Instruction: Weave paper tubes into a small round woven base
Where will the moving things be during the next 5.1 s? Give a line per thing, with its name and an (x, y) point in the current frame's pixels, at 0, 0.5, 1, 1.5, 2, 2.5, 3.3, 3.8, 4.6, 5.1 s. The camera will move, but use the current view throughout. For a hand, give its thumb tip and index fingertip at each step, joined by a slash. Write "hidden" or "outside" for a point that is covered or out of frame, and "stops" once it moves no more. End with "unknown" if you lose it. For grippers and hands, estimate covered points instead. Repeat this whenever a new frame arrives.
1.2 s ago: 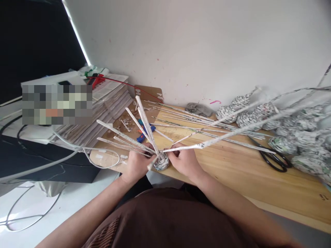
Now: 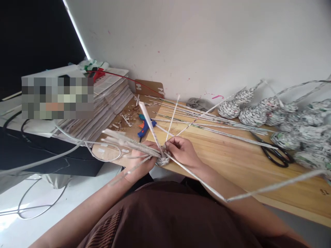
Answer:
small woven paper-tube base with spokes: (162, 158) (163, 158) (162, 159) (161, 158) (160, 150) (161, 157) (165, 157) (165, 159) stops
right hand: (165, 144)/(166, 148) (166, 148)/(165, 150) (165, 152)/(158, 152) (167, 150)/(165, 150) (167, 142)/(170, 155) (162, 153)/(159, 151) (166, 145)/(165, 144) (169, 148)/(164, 147) (169, 143)/(167, 145) (166, 148)/(160, 149)

